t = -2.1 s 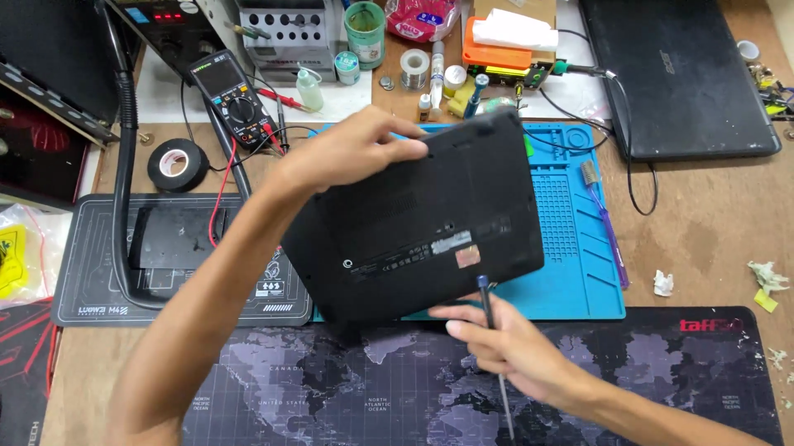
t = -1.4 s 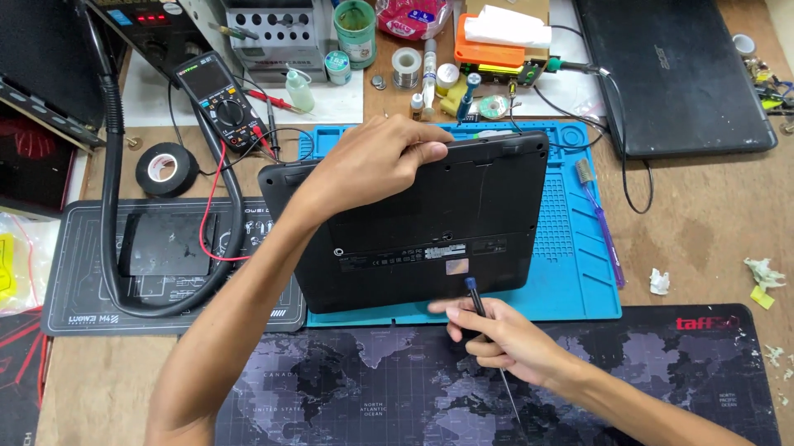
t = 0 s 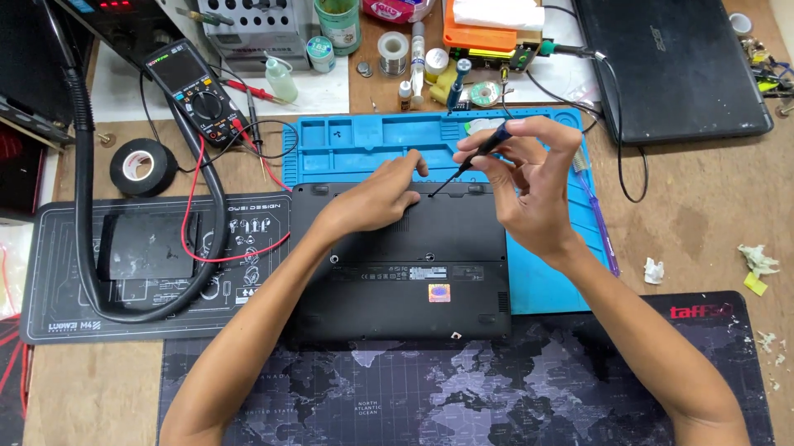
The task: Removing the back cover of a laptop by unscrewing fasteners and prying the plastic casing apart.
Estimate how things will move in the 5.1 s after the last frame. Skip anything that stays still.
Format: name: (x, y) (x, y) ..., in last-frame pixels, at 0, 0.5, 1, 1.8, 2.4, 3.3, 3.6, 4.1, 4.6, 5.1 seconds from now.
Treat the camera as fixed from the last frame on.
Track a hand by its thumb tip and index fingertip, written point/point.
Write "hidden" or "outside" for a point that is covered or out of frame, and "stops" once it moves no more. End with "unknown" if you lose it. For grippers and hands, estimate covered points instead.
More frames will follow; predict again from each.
black screwdriver with blue cap: (475, 156) (447, 156) (444, 149) (440, 154) (437, 147) (441, 126) (442, 125) (452, 122) (435, 176) (445, 175)
left hand: (417, 197)/(421, 184) (413, 202)/(423, 184) (454, 166)/(467, 178) (447, 165)/(442, 167) (445, 155)/(432, 159) (323, 142)/(337, 140) (330, 127)/(347, 127) (332, 127)/(347, 130) (319, 172)/(315, 184) (325, 136)/(318, 183)
right hand: (479, 158)/(511, 139) (431, 150)/(461, 119) (433, 142)/(460, 107) (434, 156)/(454, 125) (426, 156)/(445, 110) (461, 104)/(501, 79) (462, 105)/(500, 80) (475, 99)/(515, 75) (411, 183)/(418, 179) (403, 183)/(431, 182)

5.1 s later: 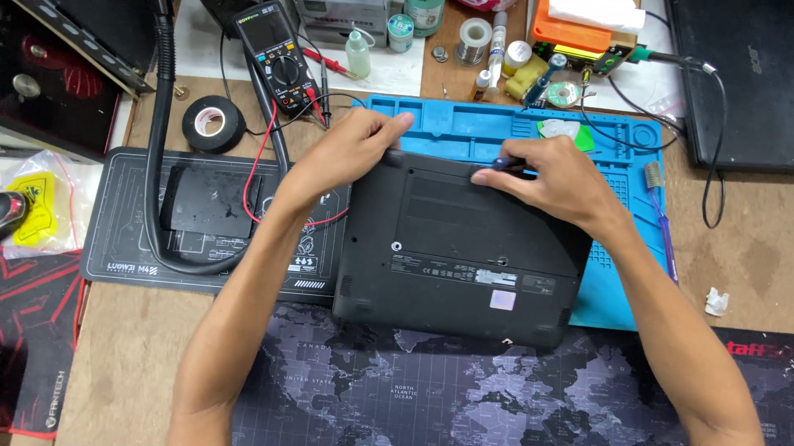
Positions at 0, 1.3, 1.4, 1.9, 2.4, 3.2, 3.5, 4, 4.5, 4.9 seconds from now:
black laptop with bottom stickers: (464, 249) (481, 248) (469, 245) (461, 242) (464, 244) (462, 230) (485, 179) (479, 178) (476, 177) (469, 182)
black screwdriver with blue cap: (521, 172) (647, 155) (670, 171) (613, 222) (634, 227) (637, 205) (656, 160) (654, 164) (650, 166) (625, 174)
left hand: (404, 117)/(386, 164) (405, 169)/(395, 144) (396, 166)/(389, 142) (382, 160)/(376, 141) (373, 165)/(361, 151) (382, 137)/(371, 125) (396, 76)/(378, 89) (393, 78)/(373, 92) (394, 78)/(375, 86) (401, 92)/(384, 95)
right hand: (477, 175)/(503, 178) (586, 147)/(598, 158) (597, 163)/(597, 174) (578, 225)/(574, 233) (578, 242)/(580, 232) (588, 210)/(582, 200) (609, 125)/(613, 133) (604, 130)/(606, 136) (603, 134)/(607, 130) (582, 140)/(581, 142)

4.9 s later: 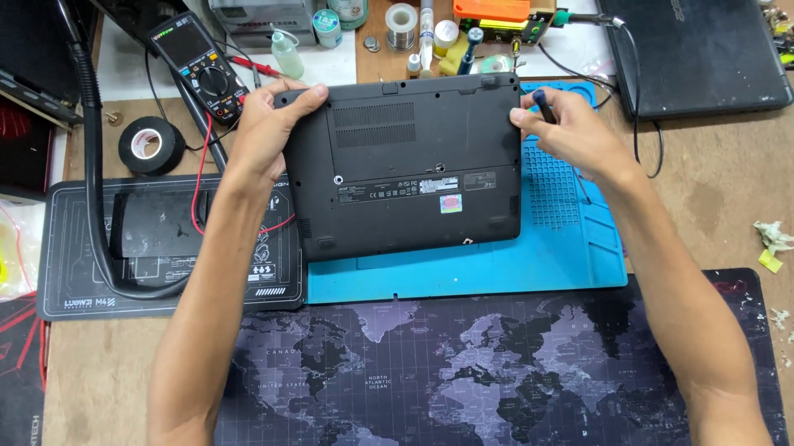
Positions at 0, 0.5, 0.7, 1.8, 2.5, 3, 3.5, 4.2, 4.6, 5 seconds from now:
black laptop with bottom stickers: (404, 167) (407, 176) (405, 178) (403, 185) (349, 214) (356, 219) (350, 218) stops
black screwdriver with blue cap: (561, 139) (548, 137) (548, 140) (531, 141) (436, 113) (510, 95) (546, 131) (528, 141) (519, 144) (511, 137)
left hand: (325, 87)/(311, 93) (334, 104)/(321, 104) (331, 100)/(321, 105) (318, 104)/(308, 120) (254, 203)/(252, 221) (294, 185)/(274, 182) (499, 154)/(501, 146) (508, 159)/(515, 157) (505, 168)/(510, 163) (511, 161)/(525, 147)
right hand: (515, 110)/(517, 113) (509, 125)/(513, 124) (505, 128)/(515, 117) (489, 132)/(504, 136) (389, 120)/(422, 127) (489, 95)/(481, 57) (546, 127)/(597, 95) (509, 141)/(574, 108) (505, 142)/(553, 125) (533, 127)/(538, 108)

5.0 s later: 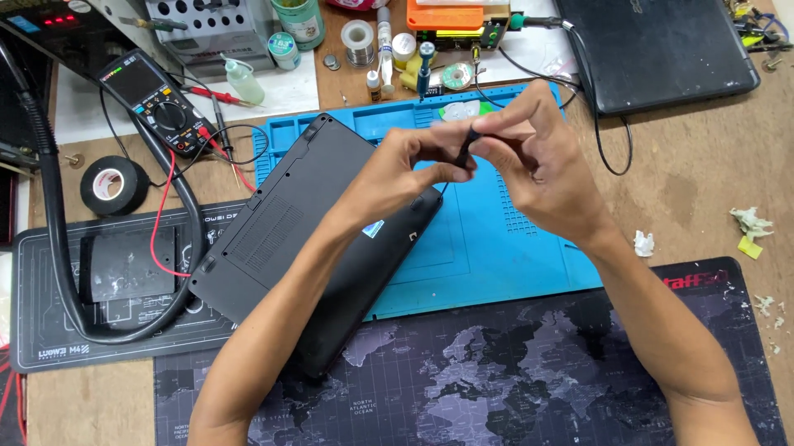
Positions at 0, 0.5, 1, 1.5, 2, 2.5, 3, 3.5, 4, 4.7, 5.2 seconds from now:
black laptop with bottom stickers: (316, 242) (316, 242) (316, 242) (316, 242) (316, 242) (316, 242) (316, 242) (316, 242) (316, 242) (351, 259) (353, 263)
black screwdriver with blue cap: (463, 152) (463, 152) (462, 158) (463, 154) (464, 143) (521, 98) (443, 185) (461, 149) (459, 148) (463, 187) (465, 193)
left hand: (468, 175)/(480, 160) (469, 174)/(456, 170) (468, 185)/(486, 139) (464, 167)/(448, 169) (446, 203)/(432, 165) (410, 168)/(400, 175) (416, 221)/(416, 226) (421, 233)/(410, 240) (298, 152)/(273, 161) (336, 145)/(321, 153) (321, 114)/(295, 147)
right hand: (482, 141)/(483, 123) (448, 175)/(478, 130) (473, 150)/(486, 128) (455, 172)/(488, 126) (467, 148)/(490, 101) (543, 84)/(600, 43) (440, 166)/(445, 118) (470, 126)/(505, 81) (423, 152)/(425, 129) (421, 200)/(446, 204) (421, 202)/(459, 207)

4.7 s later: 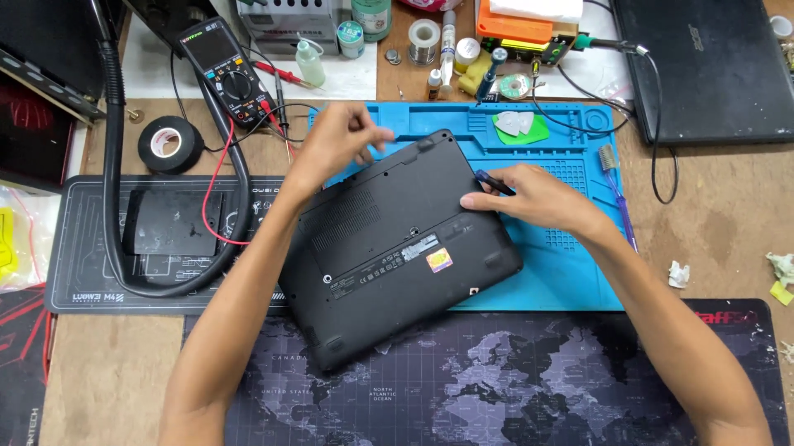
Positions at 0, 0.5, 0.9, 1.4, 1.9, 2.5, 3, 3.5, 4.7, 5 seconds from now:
black laptop with bottom stickers: (395, 247) (398, 250) (388, 239) (370, 194) (380, 183) (413, 175) (411, 173) (446, 214) (477, 242) (471, 252)
black screwdriver with blue cap: (511, 193) (515, 200) (515, 188) (522, 162) (545, 169) (569, 171) (576, 173) (596, 236) (634, 227) (633, 230)
left hand: (393, 135)/(378, 141) (381, 104)/(352, 132) (339, 172)/(329, 202) (314, 148)/(305, 166) (341, 133)/(326, 147) (409, 78)/(381, 99) (410, 87)/(374, 106) (449, 131)/(428, 140) (389, 171)/(402, 148) (389, 171)/(404, 161)
right hand: (469, 200)/(491, 208) (469, 202)/(505, 212) (466, 188)/(485, 196) (473, 138)/(476, 143) (494, 138)/(492, 143) (534, 124)/(544, 143) (538, 127)/(552, 141) (550, 213)/(549, 217) (597, 198)/(589, 184) (587, 207)/(581, 196)

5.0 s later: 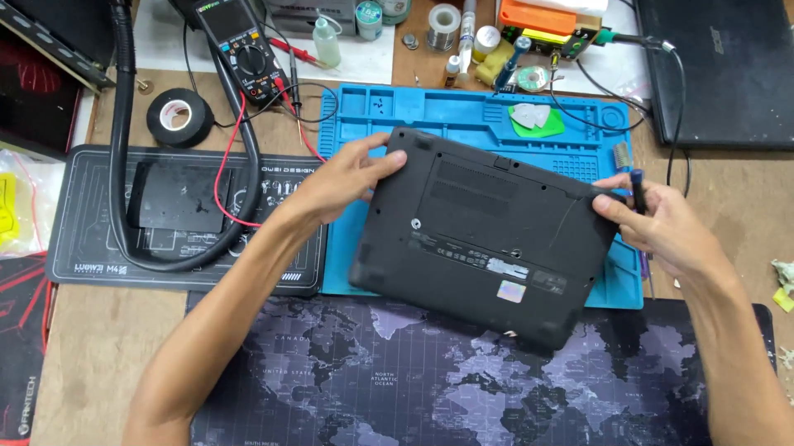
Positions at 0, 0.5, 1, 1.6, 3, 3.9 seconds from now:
black laptop with bottom stickers: (486, 239) (469, 229) (463, 230) (448, 238) stops
black screwdriver with blue cap: (644, 228) (615, 259) (606, 178) (452, 133) (408, 148) (413, 137)
left hand: (403, 155)/(418, 147) (460, 107)/(449, 120) (453, 123)/(444, 113) (416, 146)/(416, 126) (403, 153)/(422, 156) (426, 157)/(427, 85)
right hand: (598, 203)/(592, 192) (557, 262)/(567, 254) (587, 173)/(564, 152) (457, 132)/(494, 100) (393, 147)/(415, 114) (421, 116)/(429, 98)

